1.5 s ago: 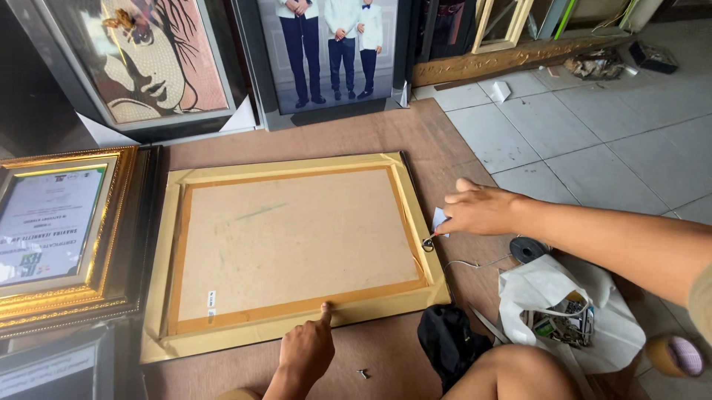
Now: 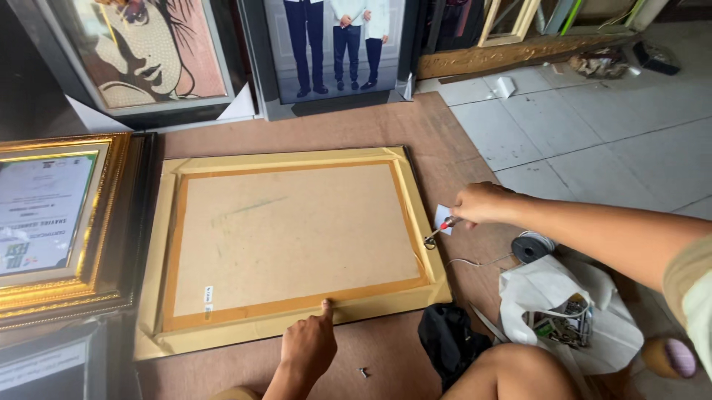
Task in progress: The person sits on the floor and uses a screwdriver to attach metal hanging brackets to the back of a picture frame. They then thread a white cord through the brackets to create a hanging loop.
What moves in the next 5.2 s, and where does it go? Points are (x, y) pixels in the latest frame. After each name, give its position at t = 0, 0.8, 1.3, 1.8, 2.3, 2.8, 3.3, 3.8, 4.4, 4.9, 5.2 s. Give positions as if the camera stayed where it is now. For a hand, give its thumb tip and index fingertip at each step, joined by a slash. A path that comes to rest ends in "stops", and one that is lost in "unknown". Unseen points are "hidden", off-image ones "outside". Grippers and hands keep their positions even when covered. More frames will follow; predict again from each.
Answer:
tan-backed picture frame: (291, 246) (291, 246) (291, 246) (291, 246) (291, 246) (291, 246) (291, 246) (291, 246) (291, 246) (302, 238) (311, 242)
red-collared screwdriver: (448, 222) (439, 227) (444, 221) (444, 221) (436, 225) (438, 226) (440, 227) (439, 225) (470, 261) (437, 297) (476, 293)
left hand: (317, 332)/(326, 300) (315, 333)/(325, 301) (318, 337)/(327, 302) (322, 337)/(327, 303) (322, 339)/(325, 302) (323, 335)/(323, 303) (324, 334)/(325, 303) (324, 342)/(326, 303) (315, 343)/(322, 303) (142, 335)/(129, 325) (167, 342)/(145, 324)
right hand: (451, 217)/(459, 213) (433, 211)/(438, 215) (443, 211)/(454, 208) (445, 209)/(452, 205) (429, 214)/(436, 213) (439, 215)/(446, 214) (445, 217)/(446, 217) (439, 216)/(441, 214) (475, 266)/(477, 276) (424, 308)/(422, 309) (459, 294)/(455, 286)

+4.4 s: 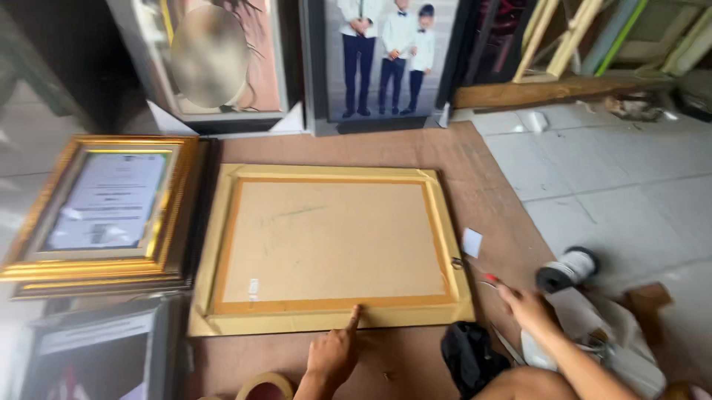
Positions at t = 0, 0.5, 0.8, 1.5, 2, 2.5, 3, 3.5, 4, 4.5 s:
tan-backed picture frame: (332, 246) (340, 243) (348, 247) (374, 244) (404, 246) stops
red-collared screwdriver: (494, 280) (459, 311) (497, 311) (480, 302) (398, 365) (415, 364) (408, 383) (406, 395) (393, 319) (378, 322)
metal D-ring hanging bracket: hidden hidden hidden hidden hidden hidden hidden (332, 327) (345, 333) (349, 333)
small screw: (387, 376) (387, 376) (387, 376) (387, 376) (387, 376) (387, 376) (387, 376) (366, 395) hidden hidden
left hand: (344, 338)/(352, 303) (200, 309)/(188, 300) (218, 319)/(199, 302) (236, 325)/(236, 330) (321, 350)/(315, 352) (322, 330)/(329, 329) (315, 320)/(322, 316) (328, 332)/(336, 310) (347, 336)/(350, 332) (357, 337)/(350, 338)
right hand: (499, 285)/(500, 295) (445, 320)/(443, 322) (480, 311)/(477, 303) (464, 312)/(463, 300) (394, 371)/(392, 360) (417, 374)/(415, 371) (411, 391)/(408, 381) outside/(418, 398) (399, 328)/(403, 327) (362, 337)/(361, 329)

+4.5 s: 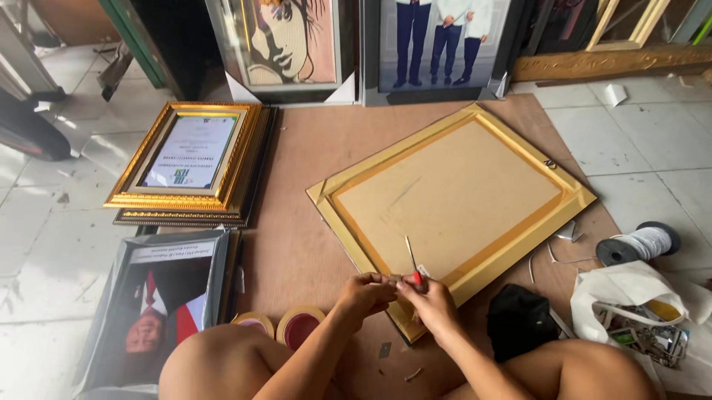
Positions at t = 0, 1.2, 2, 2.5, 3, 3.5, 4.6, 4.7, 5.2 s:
red-collared screwdriver: (417, 276) (447, 281) (443, 308) (453, 315) (452, 319) (426, 283) (384, 275) (381, 274) (372, 265)
left hand: (395, 284)/(388, 284) (322, 271)/(287, 244) (424, 309)/(422, 312) (407, 283)/(412, 279) (410, 285)/(413, 286) (391, 275)/(393, 275) stops
right hand: (400, 287)/(400, 282) (446, 287)/(451, 283) (429, 316)/(427, 308) (460, 328)/(455, 305) (459, 328)/(457, 320) (446, 290)/(435, 275) (398, 275)/(390, 278) (393, 270)/(382, 277) (381, 258)/(374, 262)

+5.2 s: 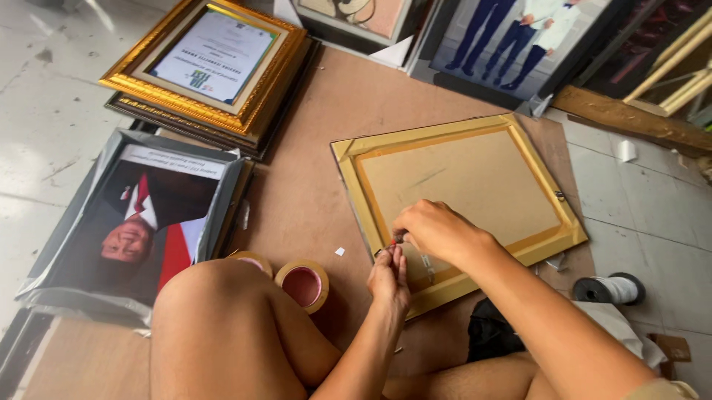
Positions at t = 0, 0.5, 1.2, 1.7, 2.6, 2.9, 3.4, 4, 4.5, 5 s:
left hand: (388, 252)/(390, 249) (425, 337)/(436, 322) (383, 310)/(386, 279) (385, 315)/(392, 278) (390, 322)/(399, 279) (390, 322)/(399, 280) (393, 306)/(402, 273) (388, 317)/(400, 279) stops
right hand: (409, 237)/(399, 239) (398, 225)/(406, 218) (403, 242)/(405, 246) (398, 229)/(401, 237) (400, 245)/(404, 236) (413, 240)/(408, 244) (396, 238)/(409, 244) (398, 239)/(396, 227) (406, 240)/(407, 242) (399, 241)/(405, 239)

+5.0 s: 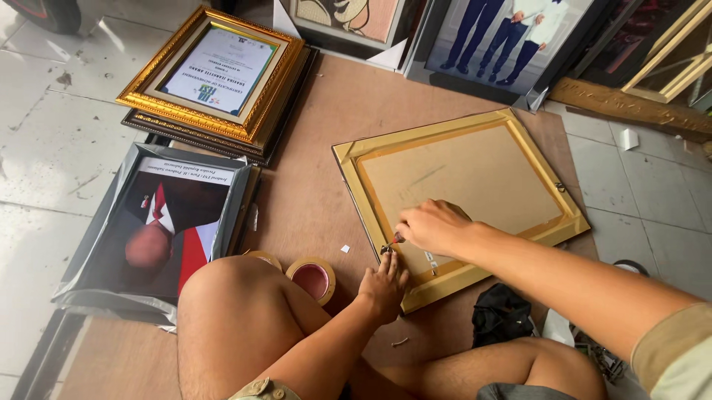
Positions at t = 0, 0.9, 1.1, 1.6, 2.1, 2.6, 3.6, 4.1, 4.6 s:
left hand: (395, 311)/(406, 272) (396, 310)/(406, 273) (397, 313)/(405, 275) (399, 315)/(404, 274) (399, 315)/(406, 274) (401, 313)/(406, 274) (404, 301)/(408, 275) (406, 297)/(409, 274) (407, 309)/(411, 267)
right hand: (400, 234)/(406, 232) (403, 231)/(407, 225) (403, 236)/(395, 238) (394, 234)/(397, 234) (392, 231)/(396, 236) (399, 228)/(403, 224) (398, 232)/(399, 215) (393, 244)/(394, 216) (410, 245)/(395, 227)

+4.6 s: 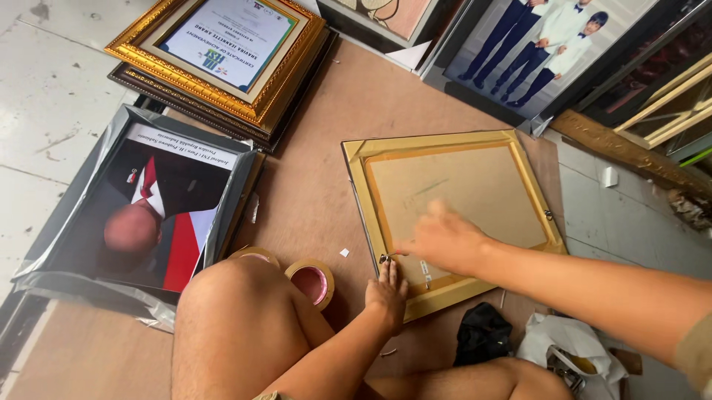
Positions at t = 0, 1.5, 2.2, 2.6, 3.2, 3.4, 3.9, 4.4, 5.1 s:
red-collared screwdriver: (400, 250) (457, 253) (444, 291) (433, 294) (436, 303) (432, 302) (439, 290) (417, 271) (417, 258)
left hand: (400, 321)/(407, 278) (400, 318)/(404, 284) (425, 288)/(422, 304) (398, 253)/(405, 260) (397, 242)/(402, 250) (400, 247)/(404, 256) (399, 267)/(402, 265) (393, 267)/(399, 263) (419, 294)/(416, 288)
right hand: (419, 261)/(405, 240) (453, 287)/(449, 269) (423, 300)/(430, 291) (436, 318)/(440, 291) (444, 324)/(443, 298) (444, 320)/(438, 302) (456, 310)/(449, 286) (439, 280)/(424, 275) (420, 264)/(418, 243)

